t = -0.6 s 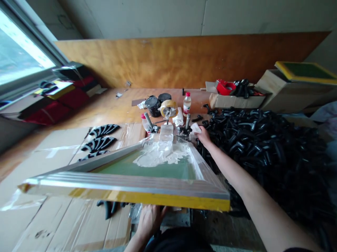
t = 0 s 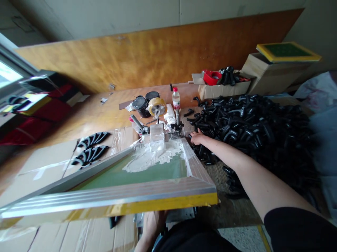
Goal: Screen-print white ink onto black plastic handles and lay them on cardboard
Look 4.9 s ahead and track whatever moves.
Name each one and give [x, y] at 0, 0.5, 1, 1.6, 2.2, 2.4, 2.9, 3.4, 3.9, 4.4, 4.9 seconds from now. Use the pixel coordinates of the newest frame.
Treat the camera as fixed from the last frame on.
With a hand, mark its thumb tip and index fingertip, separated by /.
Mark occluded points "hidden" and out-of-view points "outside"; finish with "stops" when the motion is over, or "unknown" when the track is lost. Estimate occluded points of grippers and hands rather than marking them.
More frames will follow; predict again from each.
small squeegee: [157, 137] [157, 137] [157, 137] [157, 137] [157, 137] [157, 137] [157, 137] [158, 151] [159, 165] [160, 196] [155, 164]
black plastic handle: hidden [167, 194] [166, 194] [194, 177] [190, 187] [199, 189] hidden hidden hidden hidden hidden
black plastic handle: hidden hidden hidden [221, 151] [200, 180] [196, 183] [157, 207] [142, 217] hidden hidden hidden
left hand: [165, 205]/[164, 211] [168, 202]/[166, 205] [169, 203]/[167, 205] [198, 187]/[194, 177] [189, 201]/[186, 187] [192, 198]/[192, 190] [171, 201]/[170, 195] [61, 183]/[87, 182] [135, 205]/[135, 190] [135, 205]/[137, 192] [121, 211]/[128, 194]

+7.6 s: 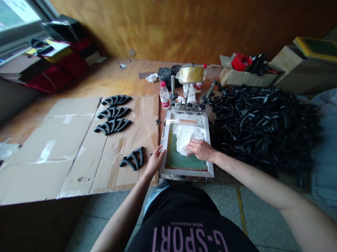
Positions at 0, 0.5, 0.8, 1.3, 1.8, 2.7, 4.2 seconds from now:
small squeegee: [190, 149] [187, 139] [193, 95] stops
black plastic handle: hidden hidden hidden [184, 143] [123, 172] [125, 163] [125, 163]
black plastic handle: hidden hidden hidden hidden [218, 137] hidden [189, 143]
left hand: [165, 150]/[163, 146] [165, 149]/[163, 146] [150, 129]/[161, 130] [179, 145]/[185, 149] [128, 168]/[131, 174] [154, 138]/[161, 136] [149, 106]/[159, 109]
right hand: [191, 147]/[188, 149] [187, 142]/[184, 139] [210, 107]/[210, 104] [186, 147]/[188, 147] [221, 137]/[215, 135] [213, 127]/[209, 123] [208, 126]/[209, 128]

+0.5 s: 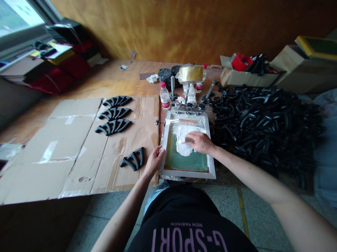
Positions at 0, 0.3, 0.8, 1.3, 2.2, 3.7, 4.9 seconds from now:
small squeegee: [187, 139] [192, 99] stops
black plastic handle: [142, 156] [142, 156] [142, 156] [142, 156] hidden hidden [139, 150]
black plastic handle: [128, 162] [128, 162] [128, 162] [128, 162] [128, 162] hidden [125, 153]
black plastic handle: hidden hidden [184, 143] [123, 173] [124, 164] [124, 164] [115, 155]
black plastic handle: hidden hidden hidden [218, 138] hidden [189, 144] [115, 159]
left hand: [165, 150]/[163, 146] [149, 130]/[160, 131] [179, 146]/[185, 150] [128, 168]/[132, 174] [153, 138]/[161, 137] [148, 107]/[159, 110] [121, 159]/[122, 166]
right hand: [187, 143]/[184, 140] [210, 108]/[210, 105] [186, 148]/[188, 148] [221, 138]/[216, 135] [213, 128]/[209, 123] [208, 126]/[209, 129] [136, 165]/[136, 159]

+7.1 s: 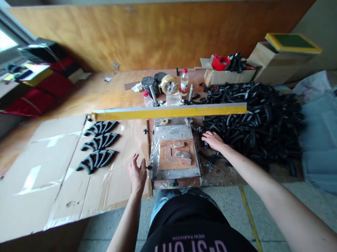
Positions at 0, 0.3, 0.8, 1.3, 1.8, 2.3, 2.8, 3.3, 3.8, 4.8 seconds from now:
small squeegee: [172, 100] [172, 100] [172, 100] [170, 142] [171, 158] [166, 110] [166, 110] [166, 110] [166, 110] [167, 161]
black plastic handle: [205, 140] [186, 145] hidden hidden hidden [169, 154] [158, 167] hidden hidden [120, 173]
black plastic handle: hidden hidden hidden hidden hidden hidden hidden [199, 138] [175, 151] hidden
left hand: [143, 160]/[139, 155] [139, 150]/[136, 146] [128, 137]/[141, 137] [154, 159]/[153, 153] [153, 158]/[152, 153] [119, 125]/[138, 124] [157, 162]/[164, 166] unknown
right hand: [209, 141]/[202, 140] [192, 145]/[185, 141] unknown

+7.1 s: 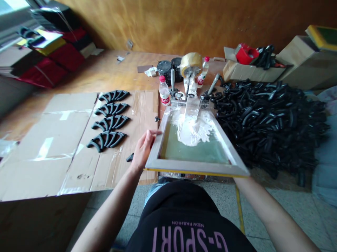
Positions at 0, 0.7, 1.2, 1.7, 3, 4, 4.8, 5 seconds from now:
small squeegee: [192, 108] [193, 148] [187, 129] hidden hidden [185, 126] [192, 148] [189, 119]
black plastic handle: hidden hidden hidden [190, 142] hidden [130, 165] stops
left hand: [152, 132]/[161, 133] [164, 149]/[163, 144] [164, 148]/[162, 142] [145, 97]/[159, 96] unknown

